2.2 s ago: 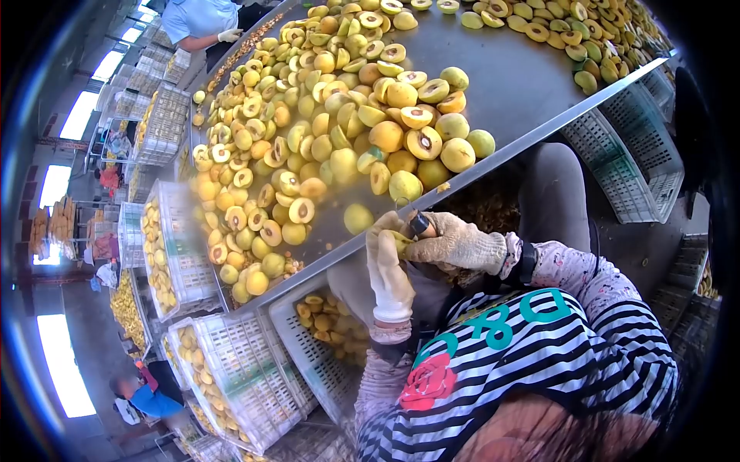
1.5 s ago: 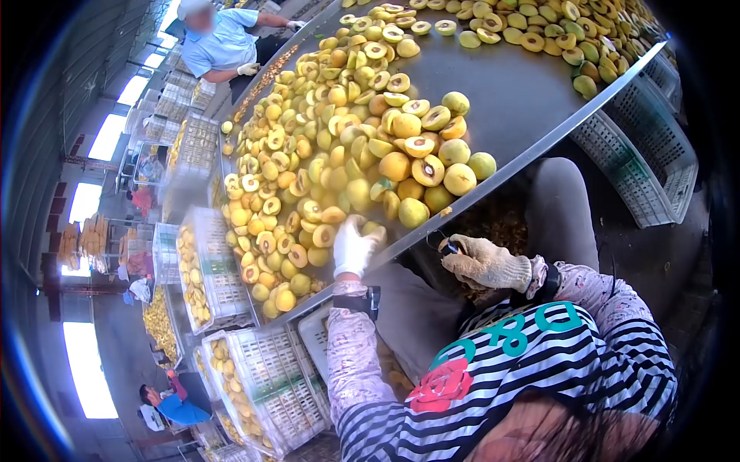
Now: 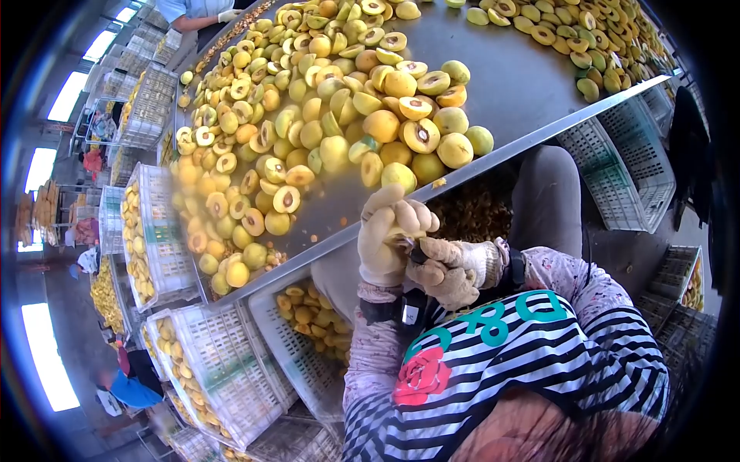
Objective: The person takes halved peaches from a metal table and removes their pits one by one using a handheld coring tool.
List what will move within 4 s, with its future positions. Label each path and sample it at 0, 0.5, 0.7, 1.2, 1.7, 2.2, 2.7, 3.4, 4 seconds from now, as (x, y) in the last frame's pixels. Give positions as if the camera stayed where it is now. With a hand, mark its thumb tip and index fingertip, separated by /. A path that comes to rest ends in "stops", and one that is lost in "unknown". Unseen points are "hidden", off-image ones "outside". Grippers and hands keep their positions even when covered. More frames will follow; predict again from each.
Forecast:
metal coring tool with dark handle: (416, 253) (415, 232) (436, 216) (429, 226) (419, 240) (433, 248) (442, 223) (426, 232) (418, 242)
yellow-green peach half: (404, 239) (310, 293) hidden hidden hidden hidden hidden hidden hidden
yellow-green peach half: (398, 178) (398, 178) (397, 181) (394, 218) (396, 219) (425, 225) (318, 273) hidden hidden
yellow peach half: (371, 169) (371, 169) (371, 169) (371, 169) (371, 169) (371, 169) (371, 169) (396, 213) (405, 225)
left hand: (384, 214)/(398, 187) (329, 258)/(321, 251) (406, 192)/(377, 176) (381, 207)/(404, 183) (362, 212)/(399, 190) (409, 198)/(449, 207) (334, 266)/(328, 244) (398, 200)/(398, 183) (379, 206)/(406, 201)
right hand: (426, 239)/(441, 277) (424, 238)/(435, 266) (443, 227)/(454, 259) (431, 242)/(434, 260) (411, 259)/(402, 251) (444, 252)/(456, 281) (450, 232)/(465, 263) (430, 250)/(432, 261) (409, 257)/(413, 262)

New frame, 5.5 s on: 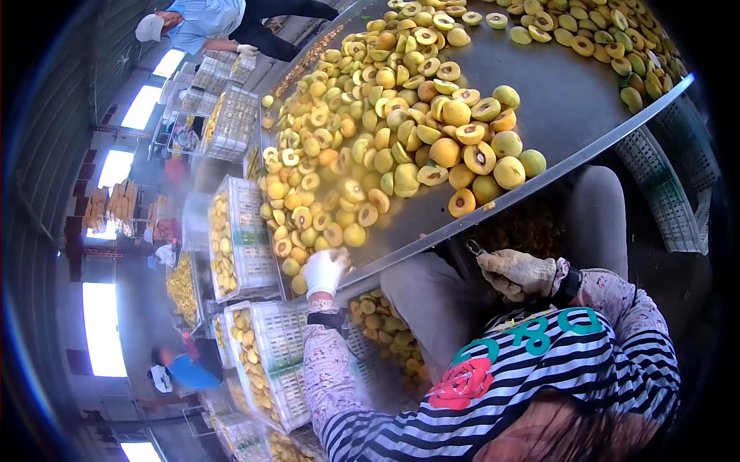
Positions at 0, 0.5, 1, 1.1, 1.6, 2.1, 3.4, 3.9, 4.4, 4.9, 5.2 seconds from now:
metal coring tool with dark handle: (478, 251) (469, 253) (472, 256) (473, 256) (477, 256) (473, 272) (473, 260) (476, 249) (479, 242) (482, 249) (488, 253)
yellow peach half: hidden (406, 228) (456, 245) (459, 244) (471, 240) (465, 250) hidden hidden hidden hidden hidden
yellow peach half: (354, 236) (354, 236) (354, 236) (354, 236) (354, 236) (354, 236) (457, 247) (463, 238) (464, 230) (472, 236) (474, 243)
left hand: (346, 246)/(340, 249) (408, 226)/(402, 212) (433, 229)/(454, 225) (436, 227)/(456, 222) (445, 223)/(474, 219) (436, 217)/(456, 243) (430, 232)/(459, 227) (447, 228)/(465, 210) (439, 208)/(453, 196) (458, 207)/(475, 192) (474, 210)/(494, 201)
right hand: (480, 260)/(497, 281) (468, 269)/(477, 281) (464, 267)/(464, 272) (463, 268)/(464, 272) (473, 264)/(490, 287) (487, 259)/(502, 290) (462, 271)/(460, 269) (468, 259)/(467, 263) (469, 253)/(471, 259) (476, 263)/(478, 281) (476, 265)/(471, 267)

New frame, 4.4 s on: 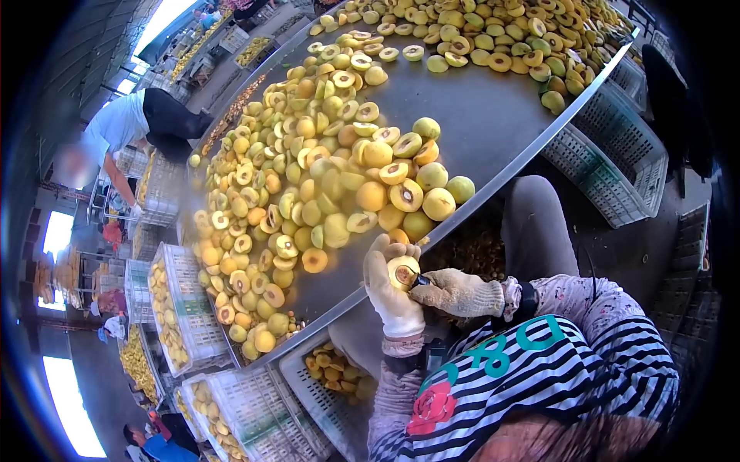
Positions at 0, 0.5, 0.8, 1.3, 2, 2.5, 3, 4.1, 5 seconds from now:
metal coring tool with dark handle: (420, 280) (424, 286) (431, 288) (419, 286) (428, 299) (414, 290) (415, 292) (426, 300) (419, 300)
yellow peach half: (402, 273) (411, 278) (416, 284) (404, 280) (417, 287) (329, 363) hidden hidden hidden
yellow-orange peach half: (314, 260) (314, 260) (314, 260) (314, 260) (314, 260) (314, 260) (351, 272) (413, 283) hidden
left hand: (373, 255)/(385, 240) (392, 251)/(407, 232) (409, 250)/(427, 237) (384, 266)/(402, 243) (393, 261)/(404, 236) (314, 329)/(314, 323) (351, 268)/(342, 259) (393, 266)/(405, 244) (338, 284)/(326, 274)
right hand: (412, 292)/(416, 297) (421, 301)/(427, 317) (422, 303)/(417, 305) (418, 300)/(432, 316) (434, 285)/(458, 309) (420, 296)/(442, 316) (417, 307)/(436, 319) (432, 288)/(454, 315) (423, 311)/(445, 325)

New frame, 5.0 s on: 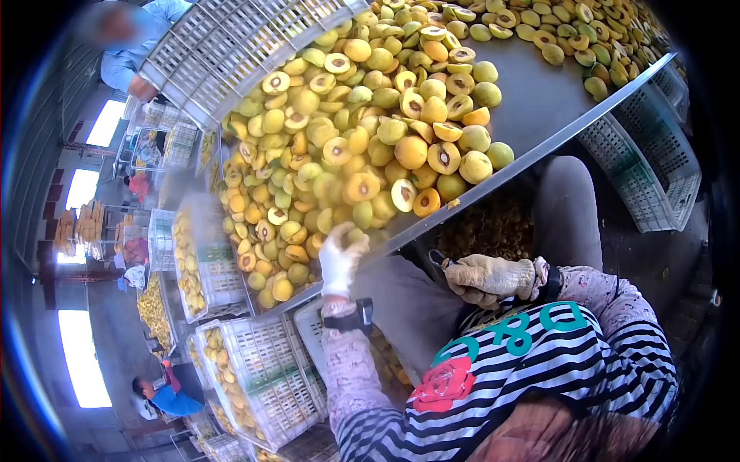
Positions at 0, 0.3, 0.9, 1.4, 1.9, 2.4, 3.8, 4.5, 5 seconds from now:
metal coring tool with dark handle: (443, 262) (429, 269) (433, 267) (439, 267) (435, 279) (442, 262) (439, 247) (441, 251) (444, 245)
yellow-green peach half: (354, 238) (404, 259) (415, 257) (424, 252) (427, 267) (411, 276) hidden hidden hidden
yellow-orange peach half: hidden (370, 205) (370, 205) (370, 205) (370, 205) (370, 205) (371, 199) (419, 244) (428, 230)
left hand: (363, 238)/(352, 227) (375, 254)/(399, 233) (397, 249)/(416, 237) (406, 238)/(411, 210) (423, 248)/(437, 228) (387, 251)/(397, 230) (377, 205)/(370, 184) (387, 228)/(408, 221) (403, 220)/(427, 212)
right hand: (445, 274)/(465, 292) (422, 279)/(435, 292) (426, 283)/(429, 288) (440, 279)/(452, 299) (438, 284)/(458, 306) (453, 251)/(473, 286) (443, 259)/(439, 258) (431, 260)/(438, 274) (437, 259)/(439, 273)

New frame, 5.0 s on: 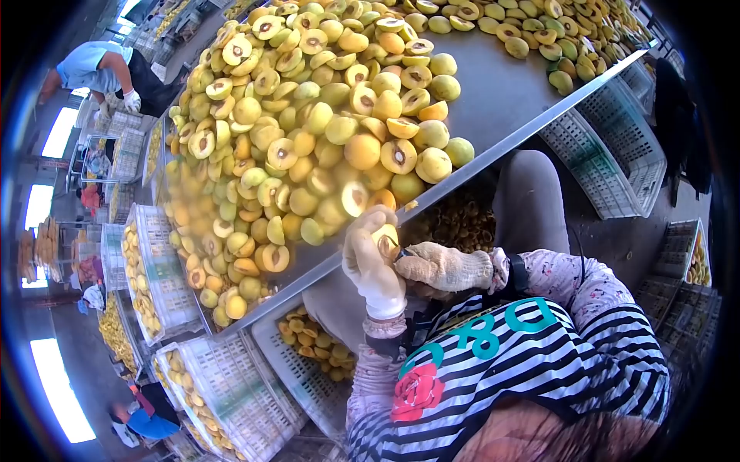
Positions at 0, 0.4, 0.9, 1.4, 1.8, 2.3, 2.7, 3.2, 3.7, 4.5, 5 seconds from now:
metal coring tool with dark handle: (402, 254) (403, 255) (403, 279) (404, 277) (419, 278) (402, 328) (388, 301) (395, 273) (408, 262) (387, 276) (400, 259)
yellow-orange peach half: (385, 241) (387, 241) (392, 259) (392, 257) (391, 248) (376, 271) (379, 271) (372, 275) hidden hidden hidden
pale yellow-green peach half: hidden hidden hidden hidden hidden hidden hidden hidden hidden (364, 274) (380, 261)
left hand: (356, 232)/(382, 221) (355, 227)/(374, 200) (381, 243)/(403, 218) (380, 242)/(407, 217) (363, 225)/(384, 208) (352, 254)/(368, 243) (355, 260)/(372, 250) (357, 257)/(372, 250) (319, 300)/(316, 297) (327, 263)/(362, 245) (348, 255)/(372, 236)
right hand: (396, 271)/(399, 284) (394, 270)/(403, 288) (407, 272)/(432, 298) (418, 271)/(434, 302) (418, 294)/(425, 295) (394, 330)/(388, 320) (394, 322)/(386, 309) (390, 304)/(382, 283) (414, 283)/(415, 275) (387, 293)/(392, 285) (395, 272)/(399, 283)

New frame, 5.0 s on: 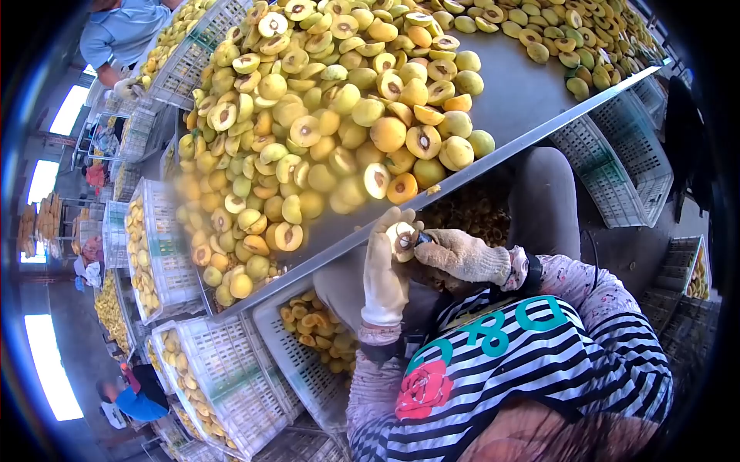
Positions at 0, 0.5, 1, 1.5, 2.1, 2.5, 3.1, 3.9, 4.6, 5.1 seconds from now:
metal coring tool with dark handle: (421, 239) (422, 240) (426, 241) (418, 253) (408, 265) (429, 267) (410, 284) (408, 256) stops
left hand: (370, 232)/(395, 215) (366, 224)/(380, 204) (386, 208)/(395, 186) (385, 219)/(392, 192) (380, 219)/(390, 186) (373, 214)/(391, 196) (297, 243)/(288, 223) (367, 225)/(391, 220) (380, 222)/(397, 204) (387, 222)/(404, 206)
right hand: (417, 251)/(418, 265) (415, 255)/(413, 264) (420, 257)/(424, 273) (412, 268)/(417, 279) (419, 264)/(432, 292) (430, 285)/(430, 273) (412, 301)/(418, 293) (403, 271)/(402, 265) (405, 279)/(405, 281) (406, 278)/(408, 278)

